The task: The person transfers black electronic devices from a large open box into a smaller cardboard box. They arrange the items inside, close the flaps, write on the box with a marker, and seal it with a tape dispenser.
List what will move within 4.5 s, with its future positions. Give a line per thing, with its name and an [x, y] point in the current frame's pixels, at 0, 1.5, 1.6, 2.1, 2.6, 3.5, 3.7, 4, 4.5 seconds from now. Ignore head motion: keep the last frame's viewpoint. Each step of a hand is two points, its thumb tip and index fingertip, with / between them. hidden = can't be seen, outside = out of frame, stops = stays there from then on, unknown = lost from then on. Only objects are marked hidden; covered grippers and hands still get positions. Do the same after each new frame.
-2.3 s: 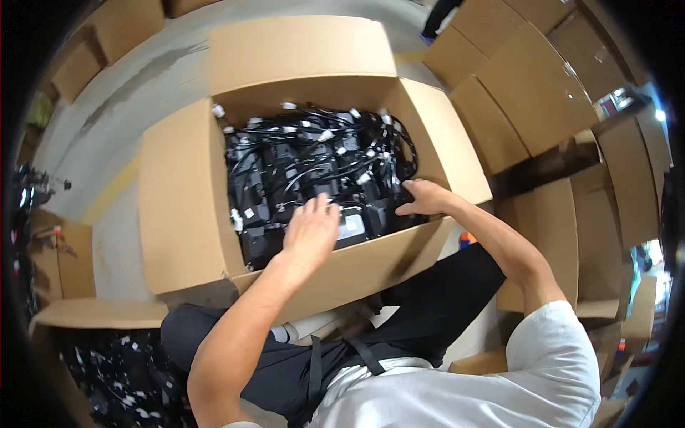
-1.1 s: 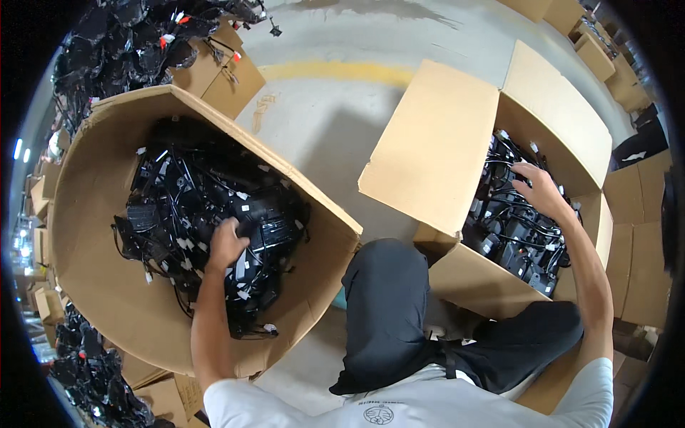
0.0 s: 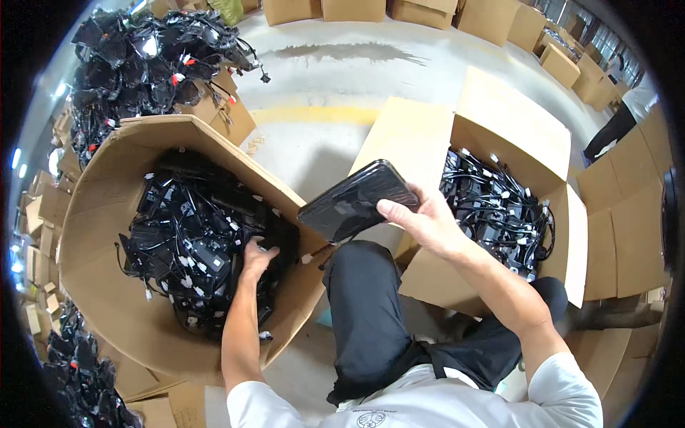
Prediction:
black display unit with cables: [356, 201] [558, 180] [548, 195] [532, 193] [543, 202] stops
left hand: [277, 249]/[264, 239] [549, 192]/[543, 186] [542, 197]/[537, 197] [539, 208]/[525, 210] [243, 191]/[240, 180] [303, 204]/[300, 202] [308, 201]/[305, 199] [346, 199]/[344, 192] [219, 238]/[219, 238]
right hand: [382, 204]/[376, 185] [554, 241]/[546, 241] [563, 250]/[581, 237] [539, 254]/[546, 230] [427, 264]/[438, 250] [416, 260]/[431, 249] [416, 259]/[432, 250] [410, 233]/[413, 224] [497, 228]/[492, 221]

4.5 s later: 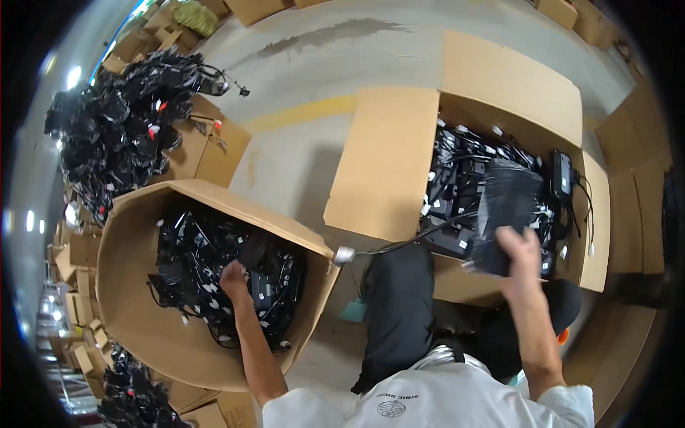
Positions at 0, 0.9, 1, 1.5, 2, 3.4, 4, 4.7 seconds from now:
black display unit with cables: [505, 217] [311, 229] [273, 258] [543, 267] [541, 159] [542, 166] stops
black display unit with cables: hidden [253, 253] [228, 240] hidden hidden hidden hidden hidden
left hand: [241, 257]/[242, 256] [246, 276]/[237, 254] [275, 287]/[259, 249] [494, 258]/[483, 213] [530, 153]/[525, 153] [308, 262]/[278, 245] [299, 253]/[280, 243] [265, 282]/[250, 267]
right hand: [494, 235]/[493, 221] [334, 264]/[336, 206] [317, 306]/[312, 252] [534, 258]/[528, 191] [554, 256]/[556, 235] [474, 275]/[473, 260] [469, 289]/[470, 273] [297, 239]/[314, 219]

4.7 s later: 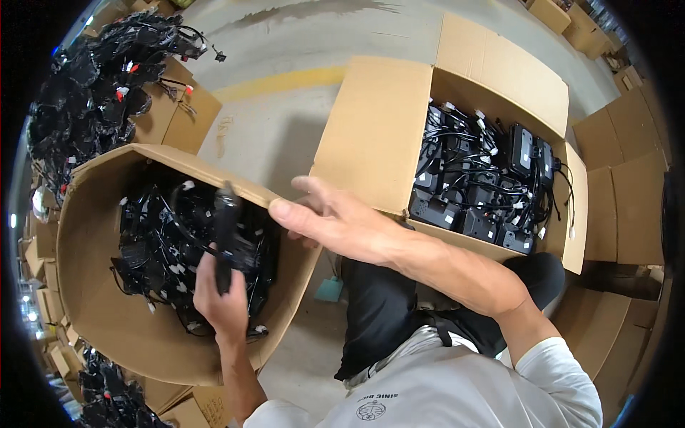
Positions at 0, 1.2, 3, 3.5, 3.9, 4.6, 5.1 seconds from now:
black display unit with cables: [226, 238] [436, 200] [479, 133] [496, 137] stops
black display unit with cables: hidden hidden hidden hidden [231, 258] [232, 265] [333, 252]
left hand: [235, 265]/[218, 248] [287, 251]/[299, 197] [477, 137]/[471, 142] [329, 125]/[341, 128] [236, 261]/[218, 258] [231, 283]/[222, 273] [252, 278]/[243, 265]
right hand: [285, 208]/[296, 188] [456, 245]/[478, 212] [509, 211]/[508, 191] [455, 230]/[459, 217] [442, 234]/[451, 224] [446, 210]/[444, 199] [342, 269]/[355, 231]

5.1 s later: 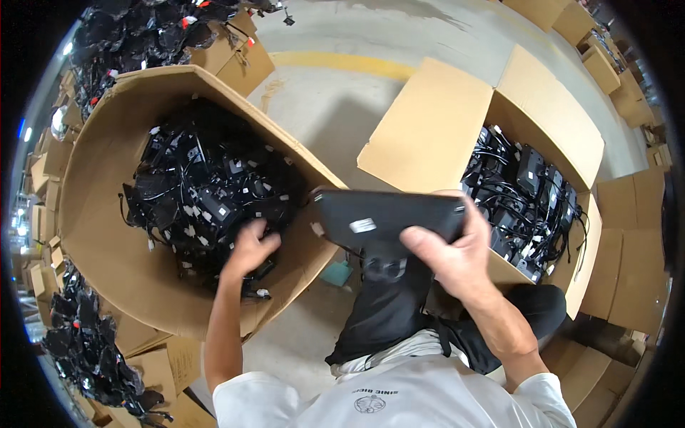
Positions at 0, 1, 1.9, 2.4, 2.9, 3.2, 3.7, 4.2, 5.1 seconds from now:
black display unit with cables: [387, 221] [426, 246] [550, 132] [506, 153] [514, 155] stops
black display unit with cables: hidden hidden hidden hidden hidden hidden hidden [254, 224] [585, 170]
black display unit with cables: hidden hidden hidden hidden hidden hidden hidden [291, 257] [531, 233]
left hand: [272, 235]/[266, 220] [303, 242]/[329, 197] [540, 126]/[529, 123] [503, 149]/[498, 152] [563, 162]/[552, 156] [219, 174]/[216, 173] [204, 194]/[197, 194] [180, 217]/[186, 231] [416, 142]/[416, 114]
right hand: [404, 235]/[421, 205] [434, 253]/[453, 184] [562, 192]/[553, 180] [564, 204]/[570, 191] [511, 240]/[511, 220] [476, 263]/[478, 246] [464, 256]/[469, 242] [467, 256]/[470, 241] [624, 136]/[601, 153]

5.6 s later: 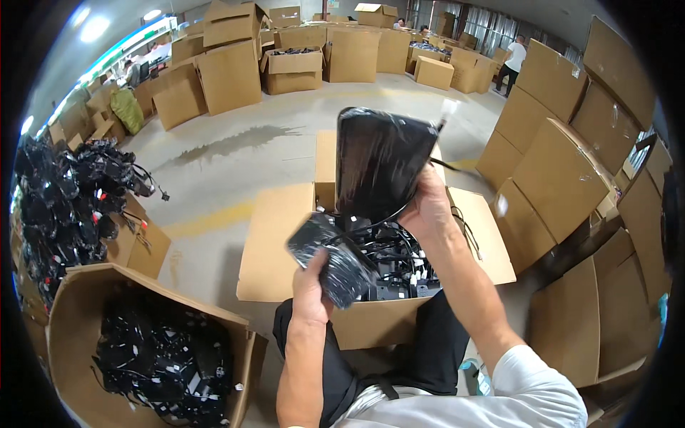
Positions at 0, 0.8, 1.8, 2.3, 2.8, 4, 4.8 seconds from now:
black display unit with cables: [383, 164] [426, 242] [355, 302] [370, 233] [323, 188] hidden [330, 221]
black display unit with cables: [332, 260] [354, 285] hidden hidden hidden hidden hidden
left hand: [324, 252]/[334, 243] [325, 270]/[347, 268] [355, 299]/[350, 275] [371, 242]/[350, 209] [322, 200]/[318, 195] [326, 210]/[331, 209] [132, 363]/[143, 373]
right hand: [409, 157]/[387, 156] [442, 246]/[444, 227] [398, 310]/[380, 302] [381, 228]/[373, 182] [370, 212]/[351, 219] [394, 263]/[390, 249] [368, 289]/[367, 291]

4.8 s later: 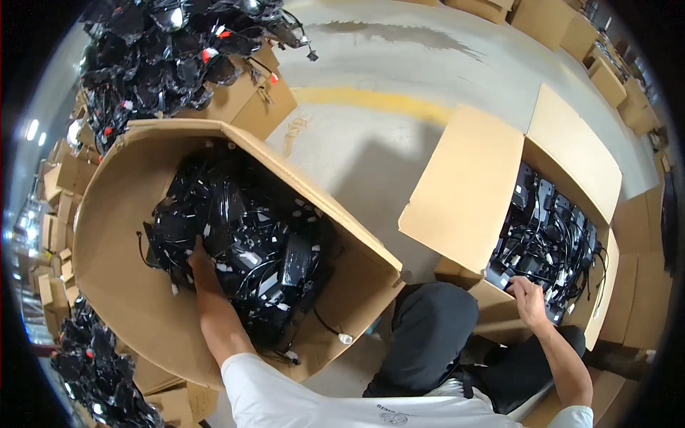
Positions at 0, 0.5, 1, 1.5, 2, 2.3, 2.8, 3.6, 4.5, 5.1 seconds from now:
black display unit with cables: hidden [195, 266] [182, 371] outside [360, 314] [350, 255] [402, 254] [408, 189] hidden hidden
black display unit with cables: hidden hidden [254, 312] [330, 292] [581, 162] [460, 346] [473, 269] [421, 249] [588, 174] [598, 234]
left hand: [192, 231]/[201, 243] [184, 265]/[186, 262] [131, 359]/[174, 332] outside [339, 303]/[345, 289] [322, 251]/[333, 247] [395, 310]/[408, 245] [348, 268]/[362, 234] [588, 191]/[570, 180] [608, 196]/[581, 171]
right hand: [518, 282]/[513, 281] [513, 280]/[509, 280] [480, 275]/[466, 252] [360, 267]/[341, 269] [598, 215]/[576, 159] [501, 335]/[482, 291] [512, 289]/[510, 226] [522, 305]/[533, 275] [631, 210]/[596, 176] [605, 262]/[598, 223]

